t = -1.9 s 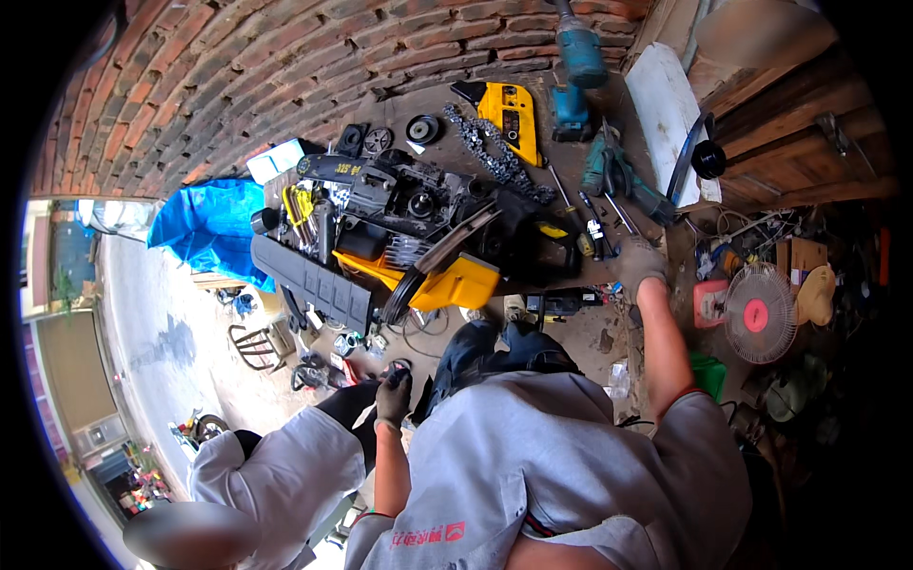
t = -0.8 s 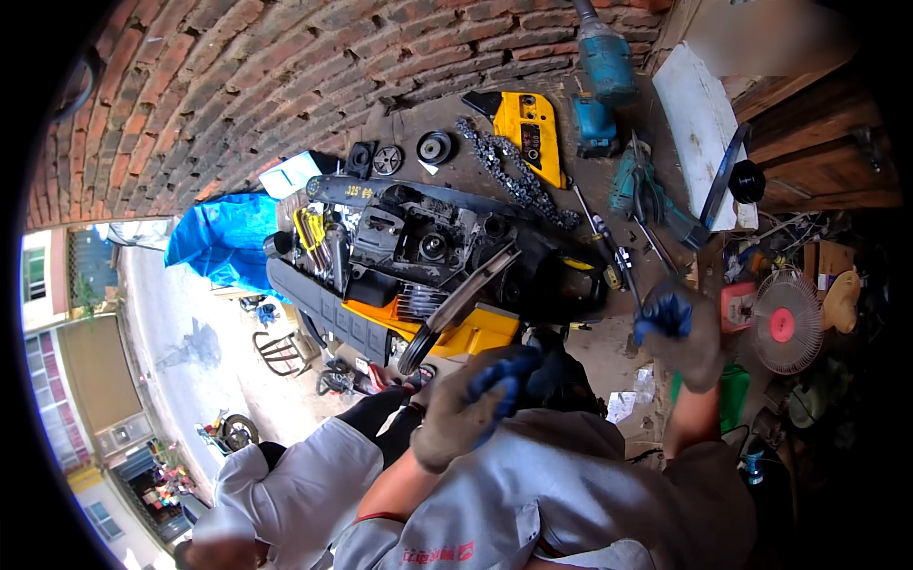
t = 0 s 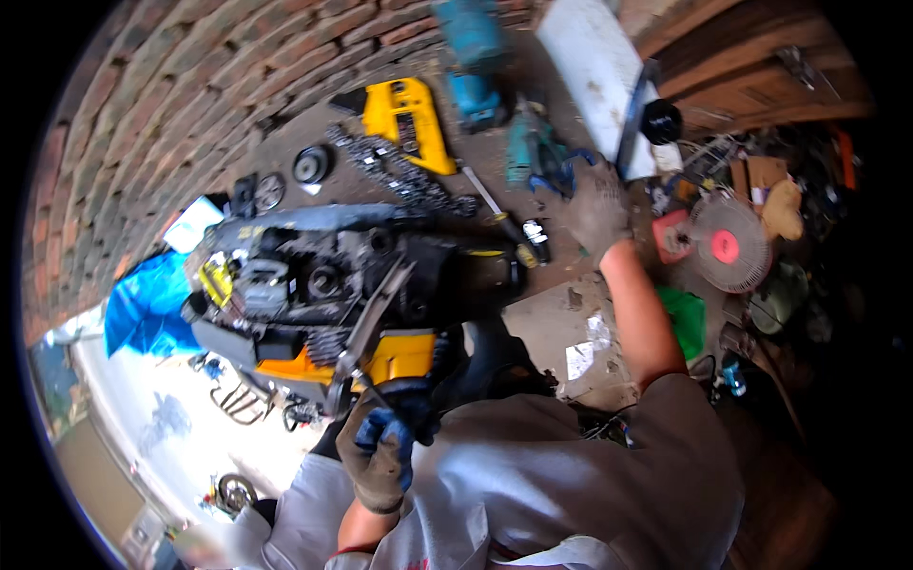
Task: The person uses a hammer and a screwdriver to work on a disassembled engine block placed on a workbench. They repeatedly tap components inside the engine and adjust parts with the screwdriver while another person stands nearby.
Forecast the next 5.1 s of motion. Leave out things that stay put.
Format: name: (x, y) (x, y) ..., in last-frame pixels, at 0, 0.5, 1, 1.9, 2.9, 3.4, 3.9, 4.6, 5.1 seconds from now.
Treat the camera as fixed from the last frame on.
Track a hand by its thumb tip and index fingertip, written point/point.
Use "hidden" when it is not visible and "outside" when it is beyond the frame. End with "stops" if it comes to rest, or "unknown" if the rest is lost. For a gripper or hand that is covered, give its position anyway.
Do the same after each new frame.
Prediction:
black rubber hose with metal filter tip: (382, 402) (330, 419) (324, 411) (322, 404) stops
needle-nose pliers with green handles: (553, 157) (523, 201) (330, 231) (317, 236) (437, 182) (416, 217) (344, 239) (340, 238) (426, 196)
left hand: (388, 436)/(405, 397) (341, 441)/(351, 410) (336, 436)/(346, 402) (330, 427)/(347, 395) (335, 429)/(346, 396) (341, 430)/(342, 396) (339, 428)/(349, 398) stops
right hand: (543, 188)/(574, 161) (557, 217)/(537, 190) (377, 206)/(362, 192) (349, 217)/(311, 205) (489, 203)/(482, 178) (475, 227)/(452, 202) (395, 235)/(383, 221) (391, 239)/(383, 226) (488, 215)/(473, 188)

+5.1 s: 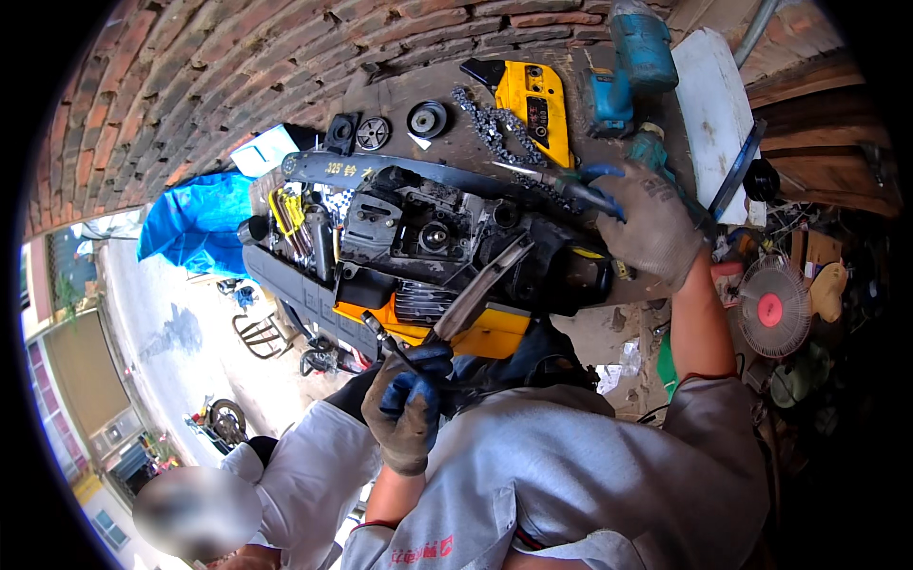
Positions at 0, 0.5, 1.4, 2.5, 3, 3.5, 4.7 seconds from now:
black rubber hose with metal filter tip: (404, 359) (403, 359) (402, 358) (402, 356) (423, 353) hidden (410, 361)
needle-nose pliers with green handles: (556, 182) (554, 207) (469, 199) (486, 203) (667, 213) stops
left hand: (422, 388)/(427, 356) (419, 391)/(420, 358) (423, 387)/(426, 356) (421, 388)/(425, 356) (437, 382)/(434, 350) (466, 380)/(461, 344) (434, 374)/(431, 353)
right hand: (610, 217)/(599, 189) (602, 236)/(591, 211) (522, 221)/(512, 209) (537, 217)/(533, 204) (672, 264)/(676, 246) (653, 211)/(672, 186) (491, 281)/(465, 208)

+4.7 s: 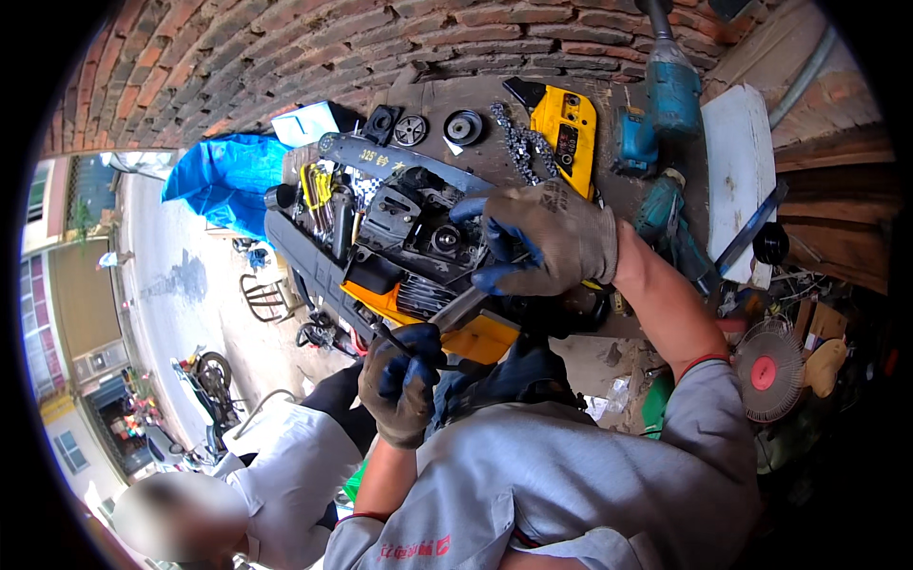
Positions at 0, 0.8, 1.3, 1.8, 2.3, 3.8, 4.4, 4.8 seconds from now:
black rubber hose with metal filter tip: (401, 346) (403, 357) (410, 353) (403, 326) (459, 346) (487, 193) (487, 197) (477, 196)
left hand: (420, 362)/(422, 344) (425, 371)/(431, 366) (427, 368)/(424, 341) (407, 346)/(424, 323) (427, 345)/(464, 323) (460, 373)/(461, 339) stops
right hand: (488, 288)/(479, 217) (465, 292)/(458, 234) (495, 282)/(508, 223) (607, 318)/(583, 280) (519, 413)/(518, 362) (531, 211)/(532, 169) (526, 216)/(533, 175) (509, 216)/(520, 179)

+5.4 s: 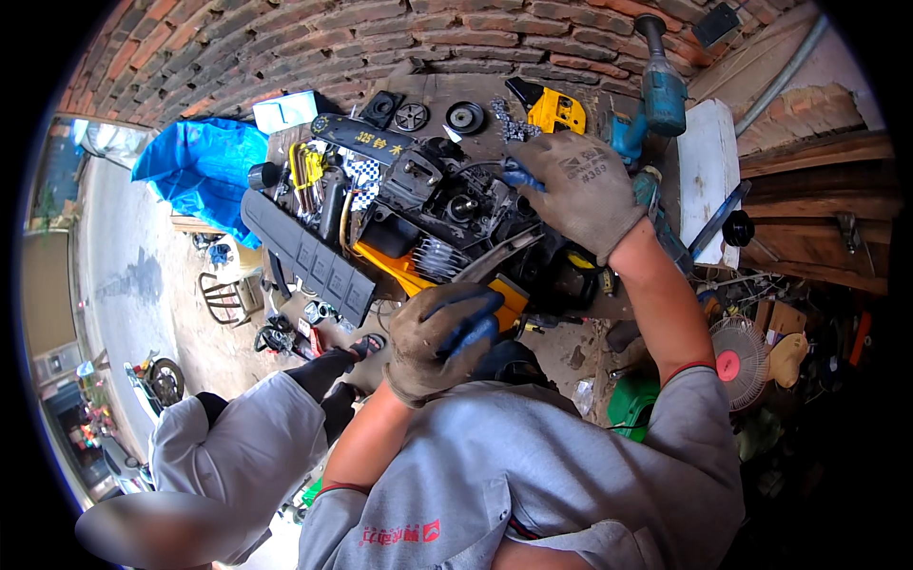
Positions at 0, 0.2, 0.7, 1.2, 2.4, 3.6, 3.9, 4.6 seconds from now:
black rubber hose with metal filter tip: (489, 162) (483, 165) (479, 200) (484, 188) (476, 182) (472, 185) (472, 189) (466, 184)
right hand: (522, 185)/(518, 152) (511, 185)/(507, 154) (507, 204)/(521, 190) (513, 198)/(508, 169) (498, 196)/(498, 167) (503, 204)/(496, 169) (493, 200)/(510, 177) (485, 204)/(513, 186)

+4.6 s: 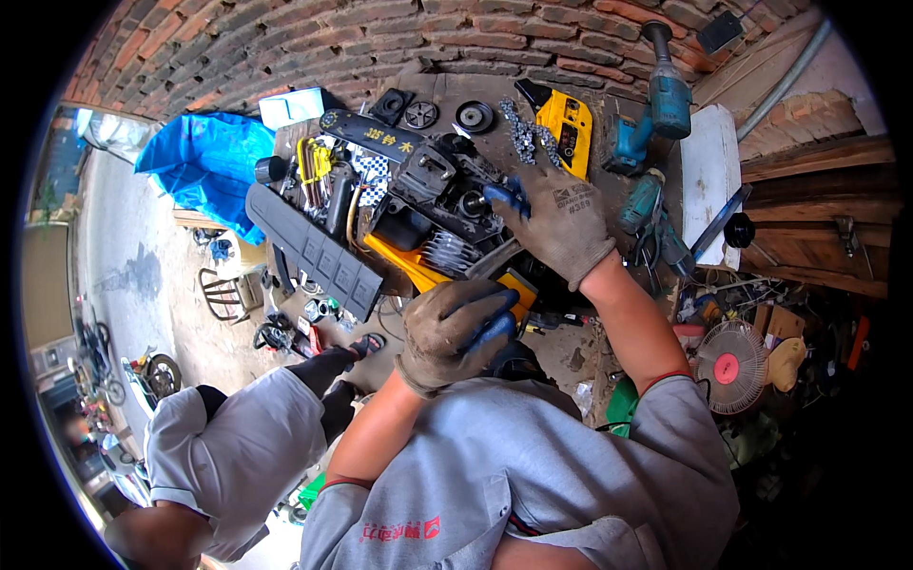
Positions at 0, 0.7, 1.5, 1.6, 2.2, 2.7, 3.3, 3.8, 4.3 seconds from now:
right hand: (498, 200)/(524, 183) (498, 187)/(497, 161) (502, 183)/(520, 164) (499, 186)/(513, 164) (499, 187)/(509, 158) (496, 173)/(522, 176) (501, 175)/(516, 161) (505, 184)/(505, 166) (501, 191)/(503, 163)

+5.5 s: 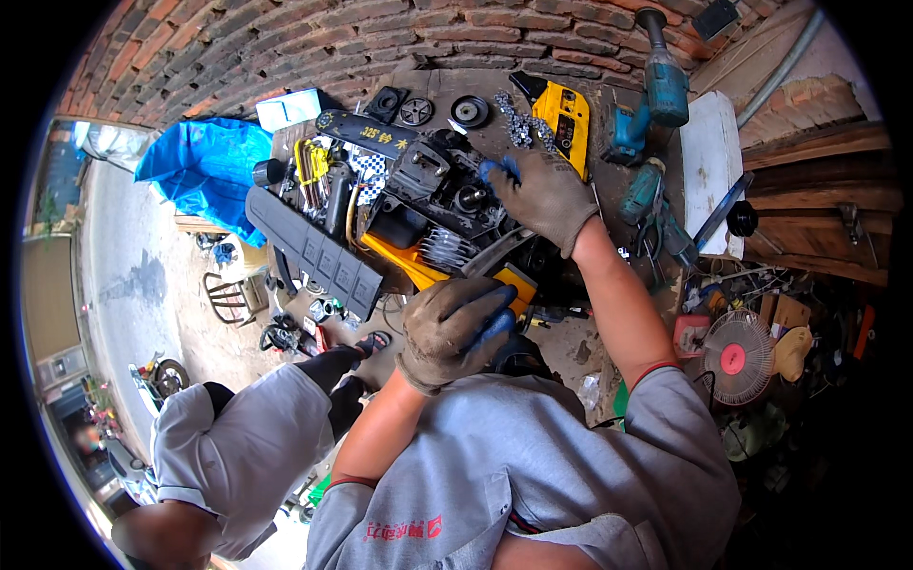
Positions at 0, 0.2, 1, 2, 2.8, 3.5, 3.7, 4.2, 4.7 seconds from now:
black rubber hose with metal filter tip: (475, 171) (478, 166) (475, 170) (478, 174) (469, 177) (472, 178) (471, 181) (463, 190) (468, 175)
right hand: (491, 175)/(506, 166) (499, 170)/(513, 152) (495, 185)/(489, 148) (499, 180)/(498, 144) (483, 178)/(499, 173) (493, 182)/(491, 148) (493, 197)/(480, 163) (482, 210)/(477, 176) (483, 192)/(493, 157)

